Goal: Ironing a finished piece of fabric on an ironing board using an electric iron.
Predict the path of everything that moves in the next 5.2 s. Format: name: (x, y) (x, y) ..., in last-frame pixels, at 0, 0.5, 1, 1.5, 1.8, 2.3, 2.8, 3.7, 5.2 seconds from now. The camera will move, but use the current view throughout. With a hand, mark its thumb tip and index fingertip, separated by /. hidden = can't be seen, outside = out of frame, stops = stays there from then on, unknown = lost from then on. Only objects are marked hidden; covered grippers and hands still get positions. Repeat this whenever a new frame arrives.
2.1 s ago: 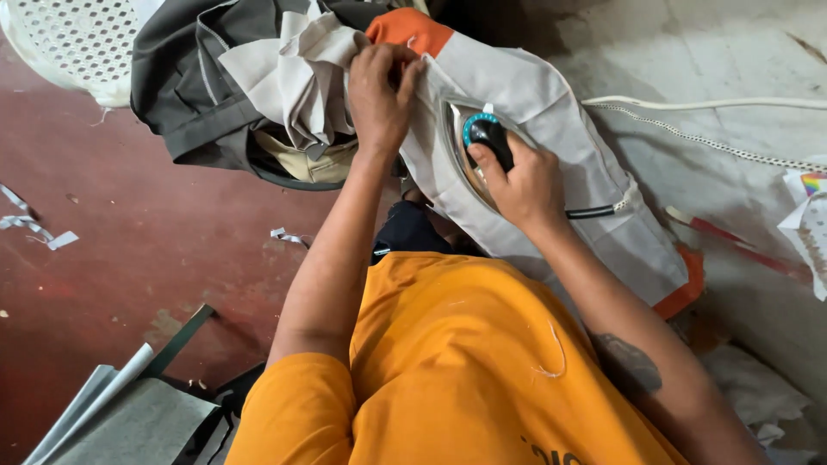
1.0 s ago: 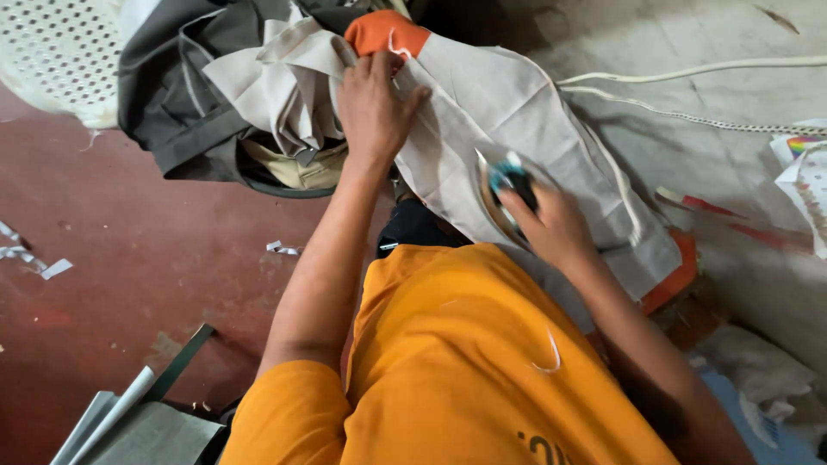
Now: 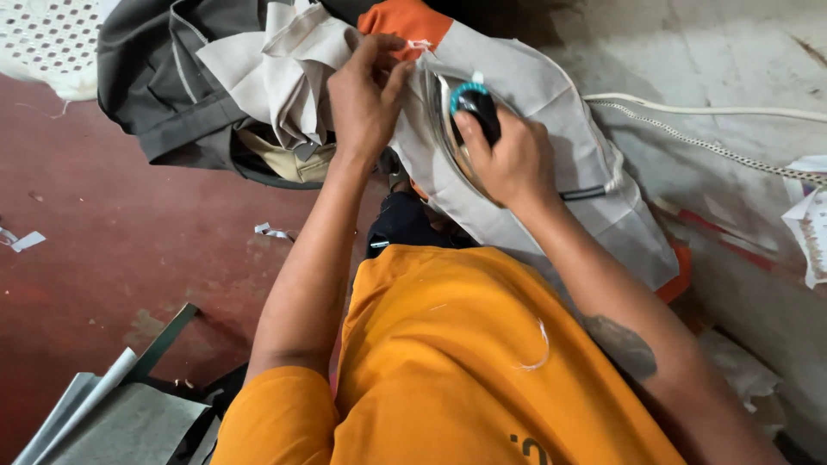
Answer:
electric iron with black handle and teal dial: (476, 132) (453, 118) (581, 300) (544, 227) (502, 160) (456, 69) (572, 265) (524, 167) (596, 250)
left hand: (408, 67)/(403, 53) (379, 69)/(380, 48) (438, 98)/(411, 91) (436, 82)/(415, 90) (427, 68)/(419, 73) (384, 62)/(355, 16) (496, 137)/(449, 76) (491, 115)/(477, 75) (478, 137)/(443, 78)
right hand: (462, 118)/(477, 122) (442, 86)/(447, 101) (577, 298)/(580, 301) (533, 229)/(542, 224) (489, 151)/(497, 151) (433, 48)/(446, 69) (559, 265)/(570, 267) (505, 157)/(522, 121) (567, 245)/(579, 217)

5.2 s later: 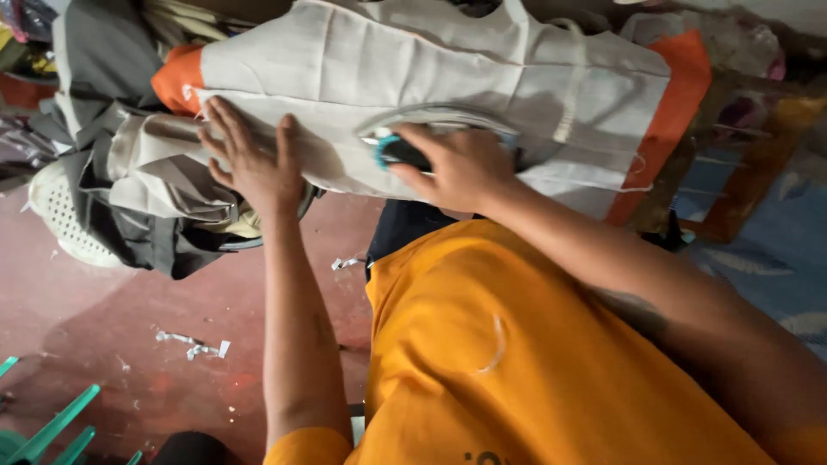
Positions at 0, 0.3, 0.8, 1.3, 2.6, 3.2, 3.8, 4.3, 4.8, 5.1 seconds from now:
electric iron with black handle and teal dial: (437, 149) (386, 137) (604, 184) (538, 177) (207, 130) (578, 192) (399, 150) (405, 155) (653, 202) (698, 229)
left hand: (291, 118)/(213, 99) (227, 110)/(199, 95) (270, 112)/(209, 102) (243, 112)/(189, 102) (94, 194)/(101, 174) (325, 119)/(225, 98) (246, 111)/(183, 96) (298, 133)/(294, 122) (400, 145)/(341, 120) (460, 140)/(397, 87)
right hand: (393, 168)/(392, 129) (331, 157)/(338, 120) (570, 198)/(575, 159) (527, 188)/(535, 152) (142, 111)/(174, 96) (566, 200)/(584, 196) (370, 167)/(400, 149) (366, 166)/(395, 157) (635, 204)/(649, 209) (707, 226)/(701, 217)

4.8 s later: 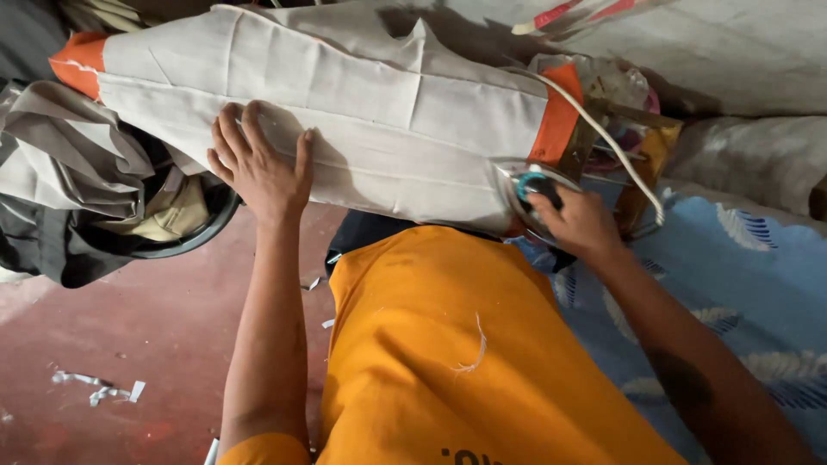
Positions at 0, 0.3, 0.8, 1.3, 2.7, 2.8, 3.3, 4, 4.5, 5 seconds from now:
electric iron with black handle and teal dial: (549, 200) (587, 223) (568, 242) (540, 230) (334, 144) (310, 137) (439, 181) (372, 161) (230, 127) (269, 139)
left hand: (313, 134)/(255, 107) (369, 132)/(309, 80) (383, 62)/(351, 26) (449, 158)/(442, 109) (219, 151)/(190, 60) (212, 150)/(187, 62) (203, 159)/(176, 78) (178, 153)/(162, 65) (173, 158)/(150, 62) (178, 169)/(146, 64)
right hand: (533, 200)/(549, 208) (590, 217)/(591, 214) (580, 237)/(582, 235) (536, 233)/(556, 253) (307, 154)/(353, 152) (280, 148)/(328, 146) (420, 191)/(453, 202) (352, 171)/(384, 161) (191, 141)/(249, 133) (241, 153)/(280, 136)

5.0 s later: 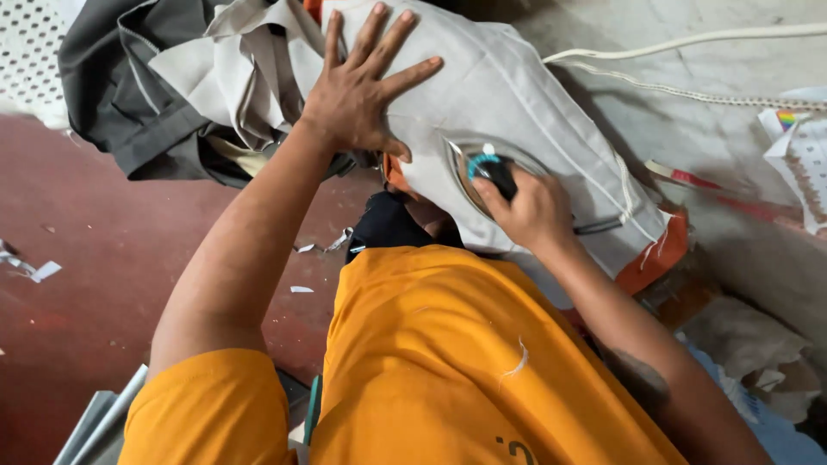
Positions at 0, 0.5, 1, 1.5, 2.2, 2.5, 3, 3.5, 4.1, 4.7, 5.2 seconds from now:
electric iron with black handle and teal dial: (499, 178) (493, 188) (489, 175) (565, 251) (603, 307) (584, 272) (564, 236) (605, 299) (624, 345) (598, 277) (545, 221)
left hand: (417, 167)/(441, 57) (410, 176)/(438, 65) (410, 167)/(443, 64) (406, 173)/(442, 72) (481, 231)/(481, 192) (475, 229)/(477, 191) (483, 216)/(484, 178) (525, 223)/(520, 170) (587, 288)/(628, 256) (506, 200)/(506, 145) (482, 185)/(479, 122)
right hand: (477, 182)/(497, 174) (466, 190)/(490, 185) (473, 163)/(487, 165) (570, 239)/(572, 259) (606, 307)/(605, 316) (578, 269)/(591, 283) (548, 227)/(569, 243) (611, 283)/(603, 303) (620, 341)/(618, 362) (586, 280)/(597, 278) (524, 225)/(541, 220)

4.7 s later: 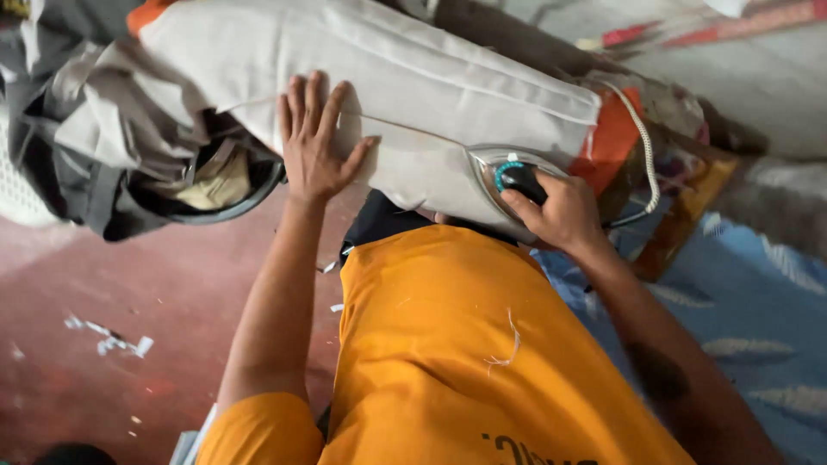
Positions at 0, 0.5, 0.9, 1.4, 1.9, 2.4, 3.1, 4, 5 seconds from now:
electric iron with black handle and teal dial: (526, 187) (415, 145) (473, 161) (643, 255) (634, 251) (460, 167) (331, 142) (363, 137) (403, 146)
light grey sewn fabric piece: (381, 103) (381, 103) (381, 103) (381, 103) (444, 118) (430, 94) stops
left hand: (377, 140)/(348, 85) (337, 133)/(305, 74) (338, 133)/(307, 74) (481, 165)/(471, 97) (513, 173)/(512, 138) (327, 156)/(296, 107) (237, 132)/(242, 82) (232, 105)/(231, 68) (266, 98)/(190, 37)
right hand: (507, 194)/(532, 190) (388, 156)/(419, 146) (451, 165)/(473, 165) (649, 244)/(653, 263) (634, 246)/(648, 269) (445, 182)/(474, 170) (315, 165)/(351, 145) (344, 154)/(383, 143) (382, 167)/(417, 166)

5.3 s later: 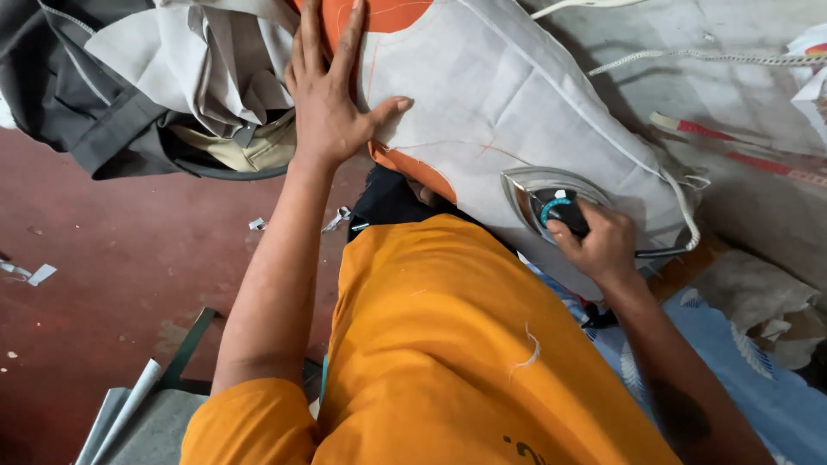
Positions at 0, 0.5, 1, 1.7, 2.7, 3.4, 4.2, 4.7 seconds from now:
electric iron with black handle and teal dial: (563, 214) (494, 177) (439, 169) (456, 166) (567, 220) (444, 159) (519, 195) (452, 174)
left hand: (410, 100)/(356, 9) (398, 91)/(352, 15) (394, 84)/(355, 13) (388, 77)/(351, 6) (380, 81)/(348, 9) (372, 69)/(343, 9) (360, 199)/(354, 184) (362, 198)/(358, 184)
right hand: (549, 223)/(572, 212) (472, 196)/(502, 181) (399, 194)/(444, 179) (422, 187)/(462, 170) (558, 229)/(575, 211) (410, 181)/(450, 164) (491, 202)/(527, 197) (412, 182)/(454, 171)

